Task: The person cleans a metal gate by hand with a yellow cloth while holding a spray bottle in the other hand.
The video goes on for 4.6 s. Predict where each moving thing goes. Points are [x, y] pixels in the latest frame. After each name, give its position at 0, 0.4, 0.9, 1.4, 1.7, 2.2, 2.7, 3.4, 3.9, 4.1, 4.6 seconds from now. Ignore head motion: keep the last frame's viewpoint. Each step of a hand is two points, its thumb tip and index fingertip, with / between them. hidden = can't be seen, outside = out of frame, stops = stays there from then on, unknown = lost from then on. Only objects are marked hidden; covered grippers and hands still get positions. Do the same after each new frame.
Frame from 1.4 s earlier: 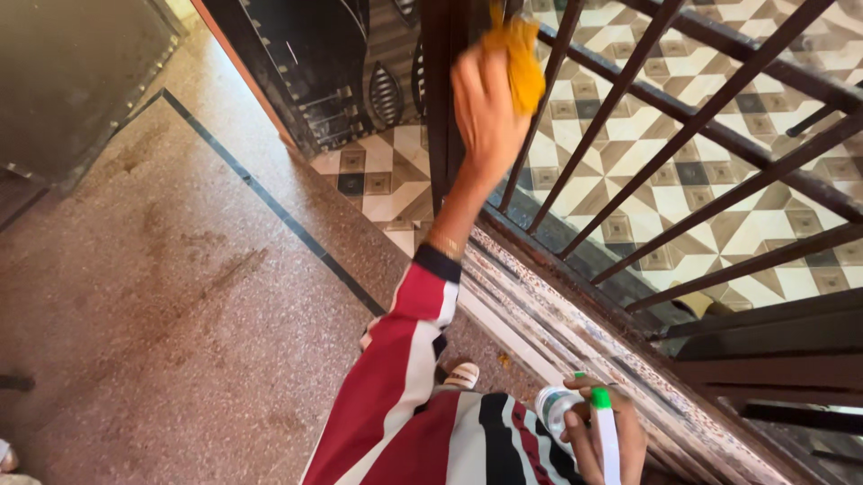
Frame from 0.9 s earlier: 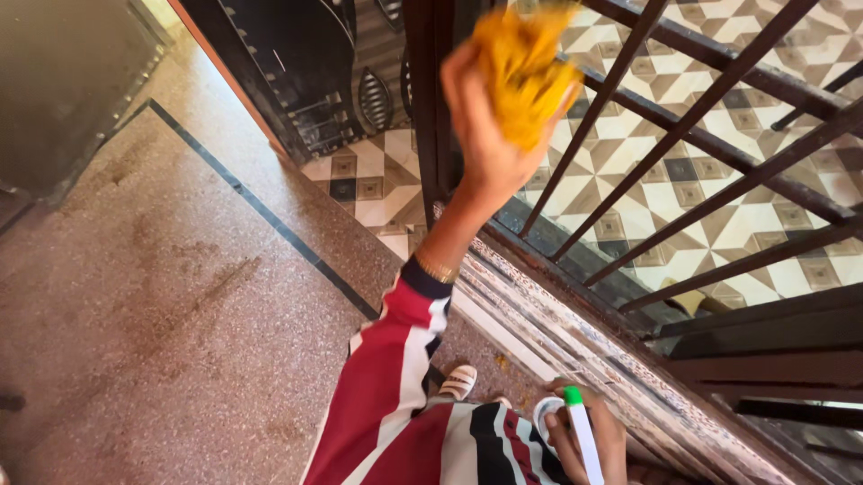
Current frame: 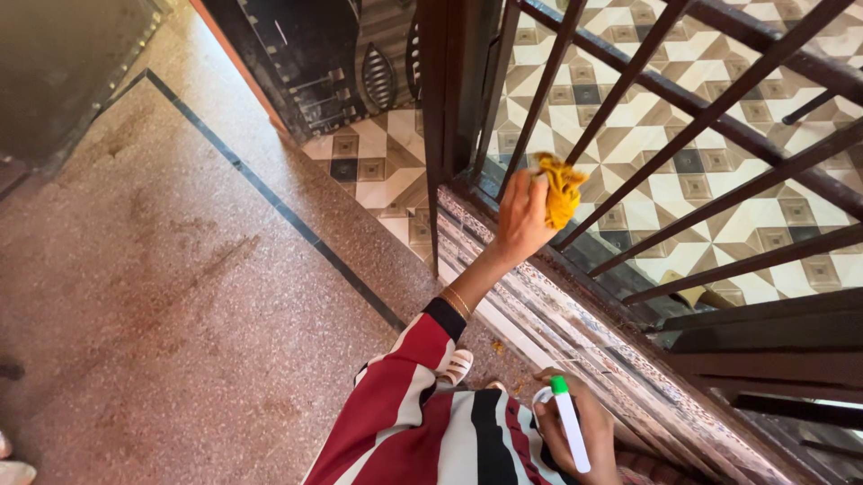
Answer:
yellow cloth: [560, 190] [533, 207] [742, 144] [582, 202] [523, 231] [463, 276] [607, 143] [535, 236] [641, 167] [637, 162] [646, 202]
white spray bottle with green nozzle: [564, 418] [568, 422] [557, 423] [537, 405] [533, 405] [541, 411] [539, 415] stops
left hand: [568, 200]/[547, 180] [547, 224]/[526, 183] [747, 163]/[742, 155] [594, 219]/[580, 208] [540, 253]/[523, 222] [477, 280]/[462, 257] [635, 149]/[591, 104] [540, 248]/[528, 233] [650, 204]/[610, 152] [659, 190]/[622, 145] [653, 226]/[640, 213]
right hand: [540, 404]/[546, 374] [546, 404]/[558, 381] [535, 406]/[549, 378] [517, 385]/[536, 362] [520, 381]/[534, 364] [536, 385]/[544, 375] [527, 393]/[540, 377] [529, 397]/[551, 384] stops

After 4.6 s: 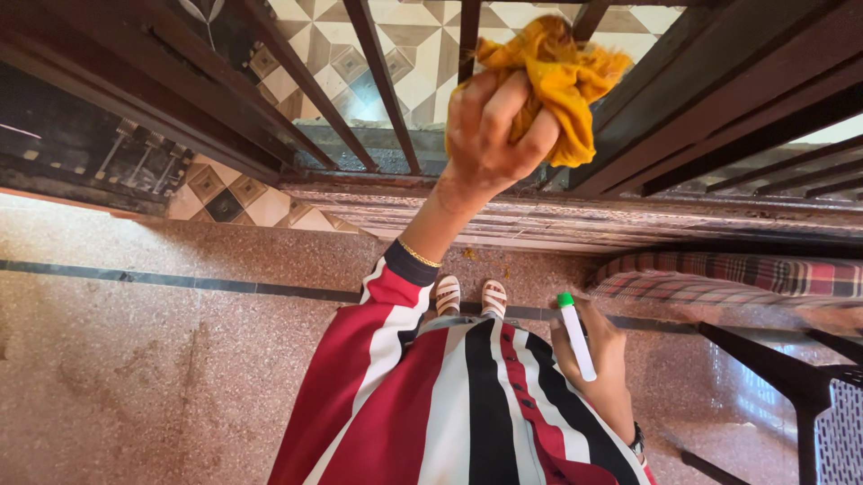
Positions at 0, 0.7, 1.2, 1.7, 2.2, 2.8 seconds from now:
yellow cloth: [553, 88] [521, 182] [640, 46] [548, 139] [500, 209] [501, 239]
white spray bottle with green nozzle: [574, 337] [561, 334] [569, 342] [564, 337] [600, 338] [607, 371]
left hand: [573, 105]/[554, 105] [517, 202]/[524, 171] [668, 70]/[603, 33] [564, 156]/[552, 152] [493, 229]/[500, 205] [513, 255]/[499, 223]
right hand: [558, 320]/[561, 302] [541, 320]/[543, 297] [550, 329]/[552, 303] [547, 323]/[555, 300] [589, 317]/[594, 307] [598, 349]/[607, 339]

